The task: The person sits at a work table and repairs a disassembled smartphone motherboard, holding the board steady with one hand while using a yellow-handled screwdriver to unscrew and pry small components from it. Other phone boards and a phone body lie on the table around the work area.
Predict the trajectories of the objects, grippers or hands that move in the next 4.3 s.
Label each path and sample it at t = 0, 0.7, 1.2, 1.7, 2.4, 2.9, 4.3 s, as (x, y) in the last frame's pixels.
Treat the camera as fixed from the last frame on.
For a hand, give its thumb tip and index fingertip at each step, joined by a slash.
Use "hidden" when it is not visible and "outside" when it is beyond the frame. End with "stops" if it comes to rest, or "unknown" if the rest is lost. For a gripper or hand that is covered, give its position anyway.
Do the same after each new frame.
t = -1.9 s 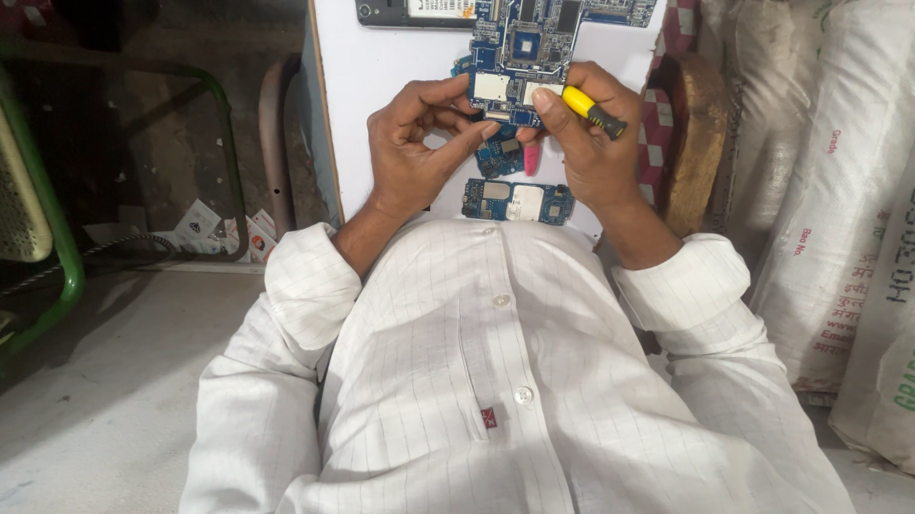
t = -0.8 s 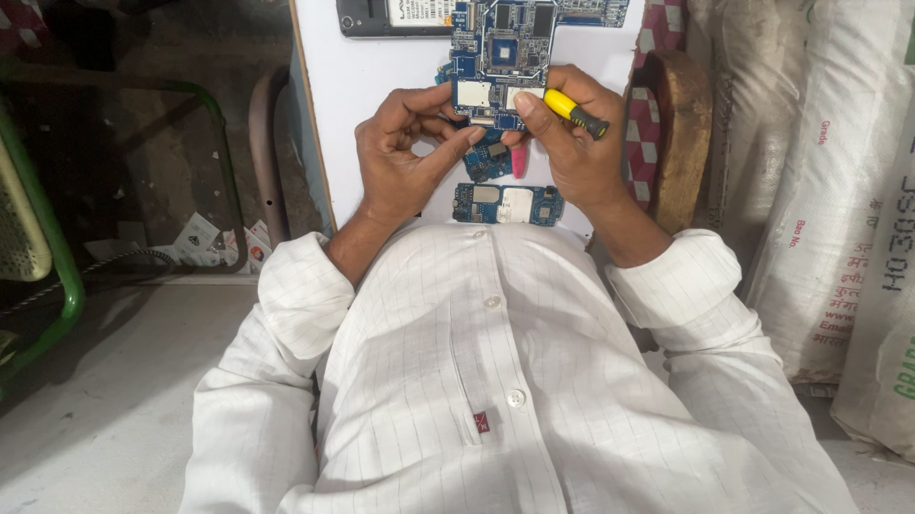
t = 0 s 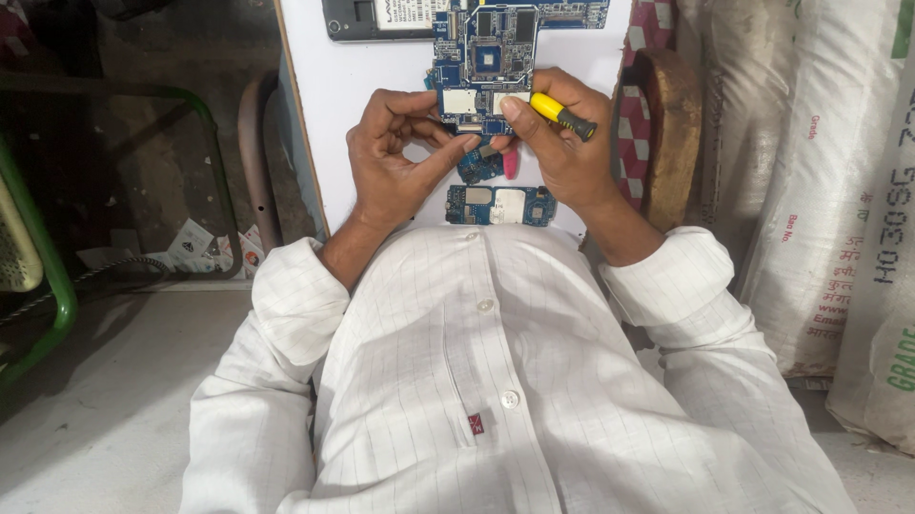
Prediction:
large blue L-shaped motherboard: (486, 64) (487, 65) (486, 65) (486, 66) (494, 63) (519, 48) (495, 101)
yellow-handled screwdriver: (552, 110) (554, 110) (553, 110) (555, 109) (562, 106) (575, 98) (573, 112)
left hand: (465, 138)/(434, 102) (467, 139)/(439, 104) (466, 138)/(437, 105) (468, 139)/(437, 106) (478, 142)/(443, 105) (481, 134)/(455, 75) (450, 103)/(458, 62)
right hand: (508, 105)/(499, 93) (510, 105)/(501, 91) (508, 105)/(500, 91) (511, 104)/(501, 93) (519, 98)/(512, 96) (533, 93)/(528, 85) (533, 107)/(520, 111)

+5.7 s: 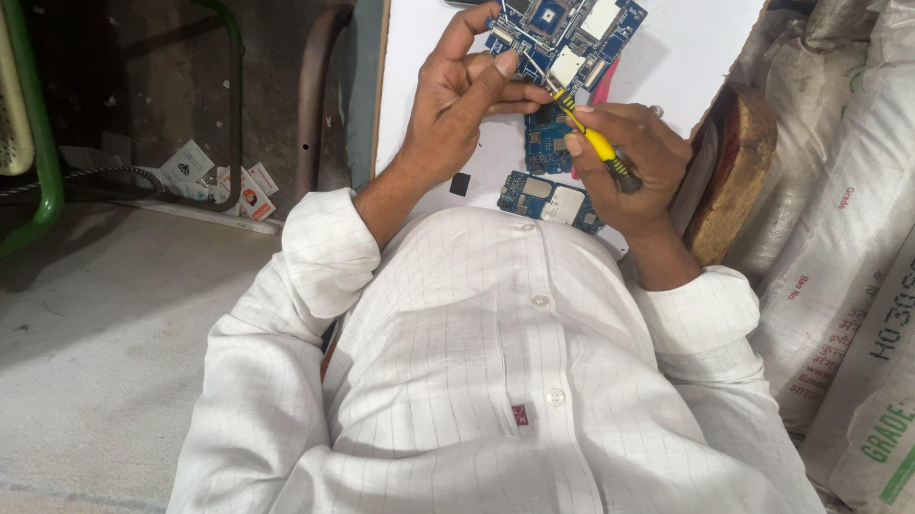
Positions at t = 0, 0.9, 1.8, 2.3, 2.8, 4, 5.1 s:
large blue L-shaped motherboard: (555, 26) (558, 43) (551, 45) (554, 62) (557, 56) (562, 48) (572, 63)
yellow-handled screwdriver: (593, 138) (620, 130) (596, 147) (619, 131) (622, 126) (698, 90) (662, 101)
left hand: (504, 65)/(507, 8) (509, 85)/(510, 21) (506, 77)/(509, 27) (511, 86)/(521, 46) (504, 79)/(517, 30) (507, 77)/(517, 18) (522, 97)/(524, 18)
right hand: (571, 136)/(581, 116) (600, 118)/(600, 109) (576, 137)/(581, 120) (600, 119)/(597, 112) (602, 114)/(598, 104) (692, 91)/(691, 74) (629, 96)/(650, 82)

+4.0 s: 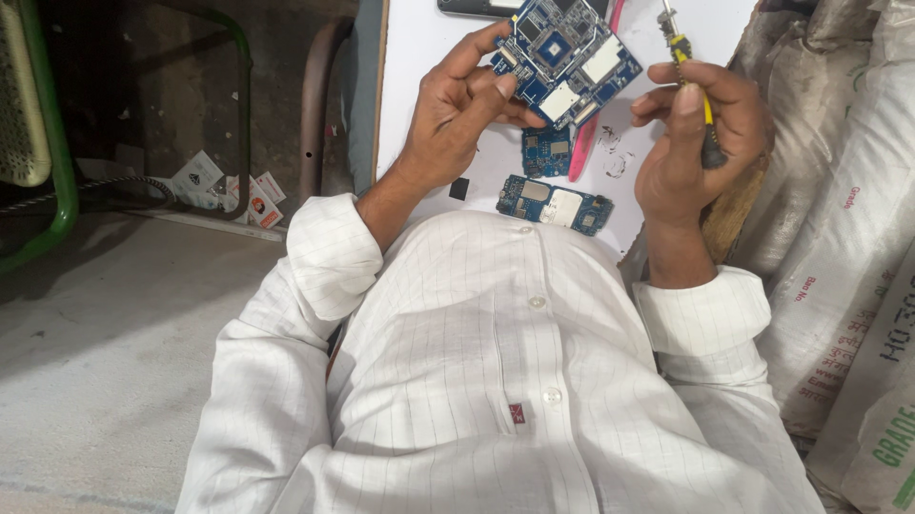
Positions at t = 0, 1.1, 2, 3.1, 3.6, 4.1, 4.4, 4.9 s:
yellow-handled screwdriver: (696, 93) (661, 104) (657, 105) (653, 105) (656, 108) (635, 122) stops
left hand: (506, 84)/(516, 26) (522, 103)/(522, 26) (511, 92)/(518, 26) (503, 80)/(520, 29) (514, 93)/(521, 23) (537, 118)/(505, 12) stops
right hand: (690, 93)/(690, 77) (628, 99)/(648, 85) (622, 105)/(641, 88) (617, 103)/(635, 85) (621, 101)/(643, 84) (598, 115)/(619, 103) stops

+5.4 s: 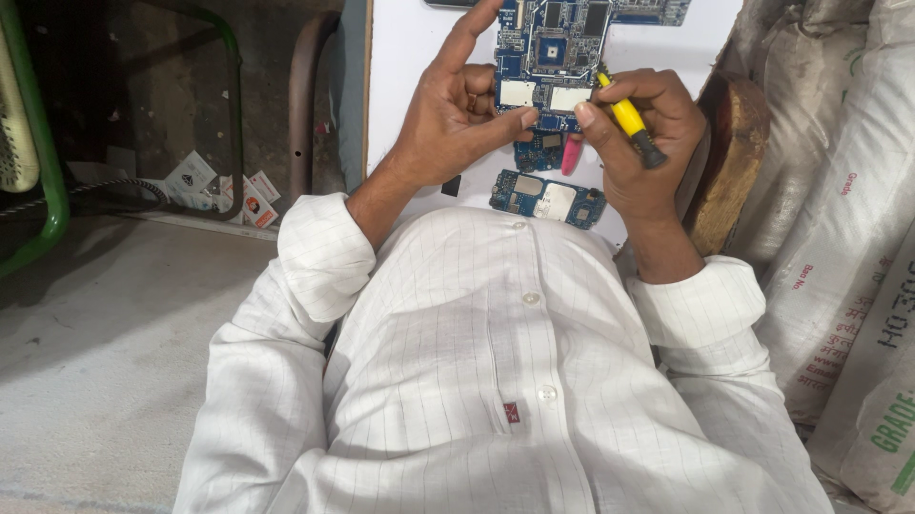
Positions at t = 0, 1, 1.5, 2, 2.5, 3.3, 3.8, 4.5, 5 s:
large blue L-shaped motherboard: (550, 57) (549, 58) (548, 58) (549, 57) (554, 54) (558, 56) (568, 57) (568, 63) (567, 65)
yellow-handled screwdriver: (625, 114) (621, 114) (620, 115) (620, 113) (633, 105) (637, 104) (659, 97) stops
left hand: (530, 115)/(494, 5) (521, 112)/(488, 4) (520, 113)/(489, 3) (518, 111)/(487, 2) (534, 139)/(489, 6) (540, 142)/(496, 12) (538, 144)/(502, 19) stops
right hand: (585, 108)/(607, 95) (581, 109)/(606, 96) (580, 109)/(603, 94) (580, 110)/(603, 95) (592, 101)/(614, 83) (601, 104)/(620, 86) (622, 97)/(645, 77) stops

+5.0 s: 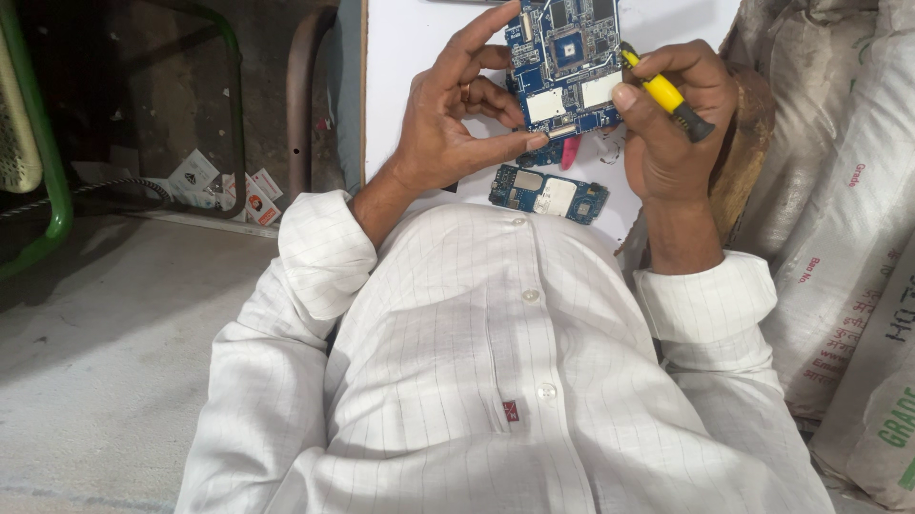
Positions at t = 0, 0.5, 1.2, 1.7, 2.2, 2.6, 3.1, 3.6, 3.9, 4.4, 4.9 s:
large blue L-shaped motherboard: (568, 57) (568, 66) (549, 50) (560, 65) (563, 80) (563, 74) (554, 58) (553, 58) (552, 58) (543, 48) (561, 64)
yellow-handled screwdriver: (662, 93) (651, 96) (697, 78) (641, 127) (633, 132) (654, 116) (661, 116) (668, 119) (670, 130) (701, 75) (645, 89)
left hand: (539, 142)/(503, 19) (543, 157)/(510, 23) (526, 143)/(489, 29) (531, 157)/(503, 42) (533, 166)/(521, 46) (533, 159)/(517, 40) (528, 151)/(492, 33) (524, 148)/(493, 28) (523, 144)/(493, 29) (517, 149)/(476, 14) (528, 161)/(505, 25)
right hand: (625, 96)/(648, 71) (611, 99)/(631, 80) (678, 73)/(684, 56) (610, 114)/(617, 94) (601, 118)/(601, 104) (627, 111)/(622, 97) (628, 116)/(629, 96) (635, 113)/(646, 102) (636, 117)/(647, 109) (679, 65)/(681, 44) (607, 101)/(618, 59)

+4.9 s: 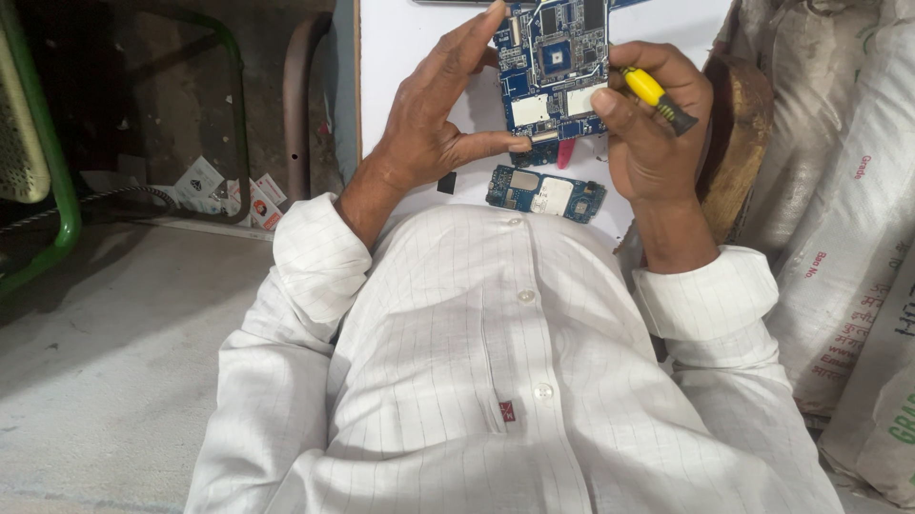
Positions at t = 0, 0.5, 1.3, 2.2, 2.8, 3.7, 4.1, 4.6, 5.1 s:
large blue L-shaped motherboard: (556, 63) (559, 67) (569, 52) (572, 47) (572, 49) (565, 57) (567, 57) (557, 52) (527, 62)
yellow-handled screwdriver: (642, 86) (635, 95) (639, 92) (638, 90) (637, 91) (634, 89) (633, 88) (620, 84) (590, 81)
left hand: (527, 161)/(499, 26) (528, 161)/(498, 33) (521, 138)/(510, 40) (515, 124)/(506, 51) (517, 127)/(504, 49) (524, 143)/(506, 58) (523, 142)/(505, 57) (512, 131)/(503, 45) (473, 83)/(484, 76)
right hand: (604, 99)/(614, 57) (603, 99)/(606, 66) (605, 96)/(609, 60) (600, 95)/(608, 63) (600, 95)/(609, 61) (602, 95)/(604, 60) (600, 91)/(599, 58) (587, 86)/(591, 61) (562, 87)/(558, 58)

